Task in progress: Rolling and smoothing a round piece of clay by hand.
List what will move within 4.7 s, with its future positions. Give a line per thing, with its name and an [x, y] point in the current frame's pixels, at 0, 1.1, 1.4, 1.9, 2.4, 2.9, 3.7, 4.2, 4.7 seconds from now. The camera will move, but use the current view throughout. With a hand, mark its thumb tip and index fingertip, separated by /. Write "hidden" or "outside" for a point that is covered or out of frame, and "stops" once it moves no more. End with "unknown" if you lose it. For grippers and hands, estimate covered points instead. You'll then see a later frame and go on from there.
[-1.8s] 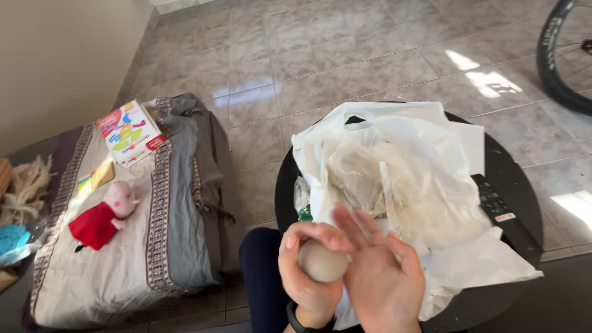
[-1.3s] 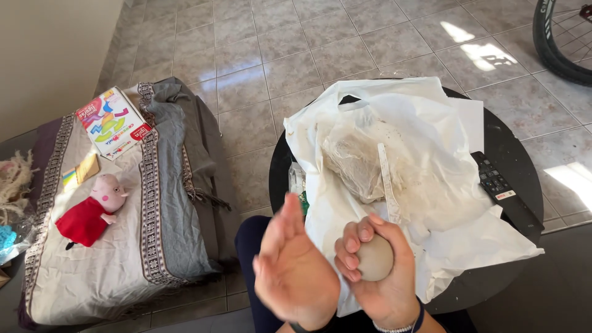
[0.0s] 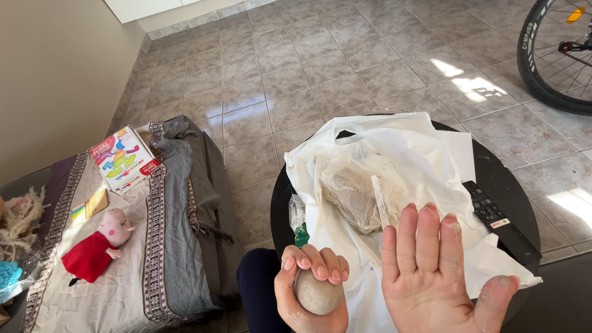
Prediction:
grey clay ball: [318, 290] [304, 276] [306, 277] [308, 277] [430, 313] [372, 286] [400, 284] [354, 284] [362, 286]
left hand: [287, 260]/[304, 269] [284, 258]/[276, 253] [287, 258]/[278, 254] [289, 261]/[279, 244] [329, 294]/[354, 228] [334, 251]/[367, 247] unknown
right hand: [511, 276]/[448, 220] [331, 320]/[322, 260] [327, 317]/[323, 267] [333, 318]/[324, 264] [431, 309]/[410, 289] [451, 250]/[430, 230] [411, 242]/[403, 265] [535, 312]/[499, 294] [382, 245]/[348, 241]

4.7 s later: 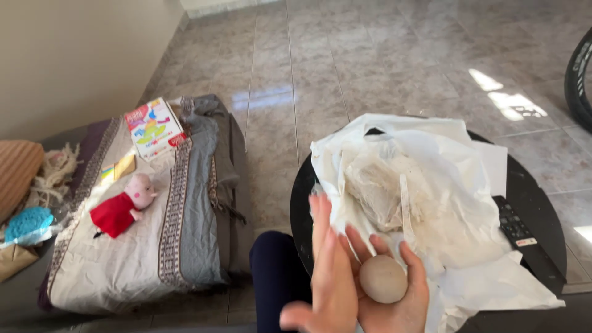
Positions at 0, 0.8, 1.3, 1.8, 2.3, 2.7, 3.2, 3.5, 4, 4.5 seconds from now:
grey clay ball: [383, 279] [426, 279] [355, 281] [438, 272] [373, 288] [370, 282] [437, 295] [382, 289] [344, 286] [412, 292]
left hand: [296, 290]/[329, 225] [357, 231]/[402, 225] [328, 272]/[341, 254] [312, 269]/[324, 228] [357, 241]/[371, 268] [353, 276]/[352, 267] [317, 264]/[342, 223] [344, 243]/[378, 229] [307, 257]/[337, 263] [318, 307]/[326, 290]
right hand: [408, 243]/[374, 234] [496, 279]/[453, 246] [427, 247]/[388, 224] [450, 240]/[435, 253] [491, 289]/[459, 242] [403, 247]/[369, 230] [464, 260]/[440, 279] [477, 326]/[458, 270] [431, 246]/[402, 225] [424, 245]/[417, 264]

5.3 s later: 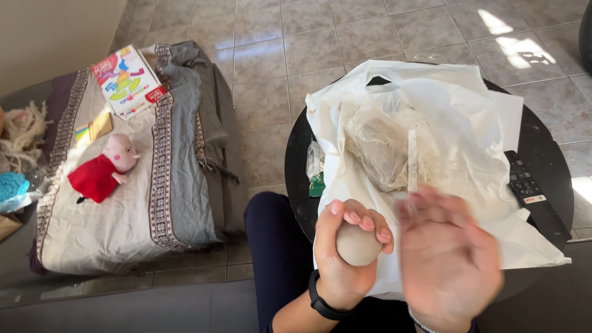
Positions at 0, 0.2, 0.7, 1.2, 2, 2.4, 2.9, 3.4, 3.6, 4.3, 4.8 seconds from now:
grey clay ball: [358, 242] [371, 248] [408, 259] [398, 300] [427, 243] [364, 255] [402, 237] [367, 237] [349, 237] [337, 235] [333, 233]
left hand: [334, 207]/[353, 225] [346, 241]/[362, 210] [299, 227]/[327, 183] [411, 289]/[415, 281] [306, 234]/[338, 195] [335, 209]/[356, 229] [294, 272]/[324, 212] [324, 194]/[353, 208] [312, 199]/[333, 215] [300, 201]/[316, 212] [298, 203]/[312, 206]
right hand: [485, 231]/[451, 220] [420, 206]/[372, 187] [445, 201]/[432, 251] [490, 268]/[482, 197] [487, 217]/[445, 214] [481, 228]/[439, 192] [413, 201]/[402, 217] [528, 279]/[490, 185] [503, 226]/[452, 168] [496, 224]/[448, 200] [457, 249]/[392, 220]

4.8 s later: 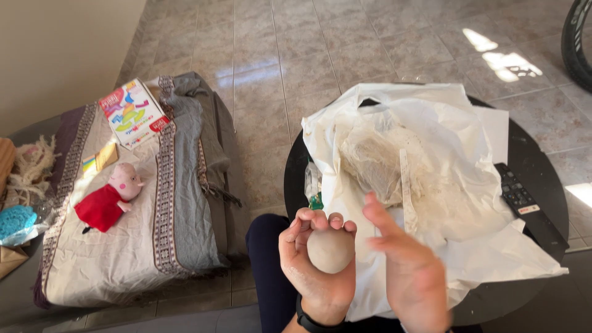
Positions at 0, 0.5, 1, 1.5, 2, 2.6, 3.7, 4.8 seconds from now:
grey clay ball: [330, 249] [352, 262] [404, 283] [415, 264] [349, 281] [404, 266] [395, 262] [418, 263]
left hand: [295, 220]/[308, 222] [302, 230]/[320, 186] [312, 242]/[332, 194] [345, 231]/[377, 212] [320, 239]/[341, 259] [319, 287]/[338, 272] [279, 276]/[304, 222] [380, 288]/[332, 236]
right hand: [451, 260]/[386, 233] [363, 280]/[345, 231] [365, 265]/[371, 258] [405, 248]/[403, 243] [461, 264]/[450, 238] [413, 223]/[406, 241] [407, 219]/[398, 235] [433, 221]/[426, 237]

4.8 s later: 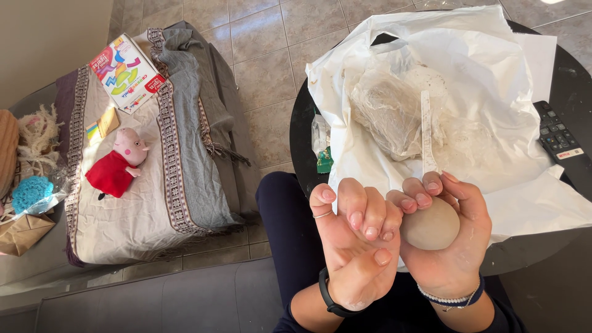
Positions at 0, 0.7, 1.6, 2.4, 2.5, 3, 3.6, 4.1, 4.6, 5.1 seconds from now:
grey clay ball: [430, 224] [453, 225] [453, 239] [447, 220] [430, 219] [348, 230] [346, 240] [347, 238] [331, 236] [331, 229]
left hand: [384, 257]/[330, 202] [460, 260]/[364, 165] [447, 283]/[360, 137] [361, 234]/[334, 135] [356, 217]/[365, 156] [299, 190]/[330, 194] [304, 205]/[327, 222] [304, 202]/[328, 216] [293, 194]/[308, 209] [295, 187]/[307, 202]
right hand: [450, 176]/[441, 195] [487, 178]/[472, 198] [500, 200]/[471, 226] [499, 185]/[473, 184] [508, 193]/[468, 176] [437, 267]/[443, 156] [348, 260]/[350, 183] [335, 279]/[342, 180] [392, 249]/[374, 187] [403, 226]/[421, 219]

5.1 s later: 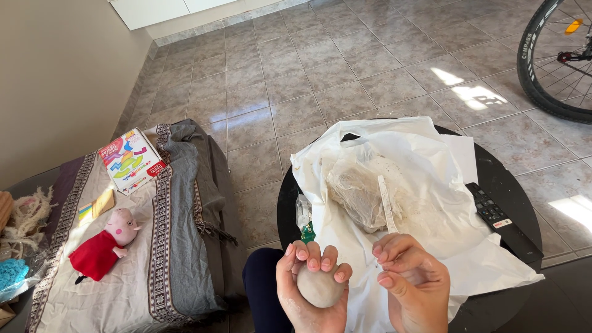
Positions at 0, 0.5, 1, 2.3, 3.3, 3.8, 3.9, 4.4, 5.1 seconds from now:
grey clay ball: [320, 284] [324, 279] [325, 279] [371, 275] [335, 281] [343, 298] [344, 297] [351, 297] [356, 291]
left hand: [290, 248]/[300, 260] [295, 243]/[305, 257] [296, 242]/[307, 256] [281, 304]/[288, 274] [313, 243]/[328, 259] [306, 269]/[337, 286] [309, 267]/[340, 284] [318, 264]/[345, 282] [297, 285]/[304, 243]
right hand: [378, 280]/[391, 274] [382, 271]/[389, 266] [376, 264]/[374, 256] [381, 252]/[369, 252] [475, 289]/[441, 292] [396, 264]/[361, 238] [395, 263]/[360, 242] [389, 263]/[360, 265] [362, 270]/[328, 249]

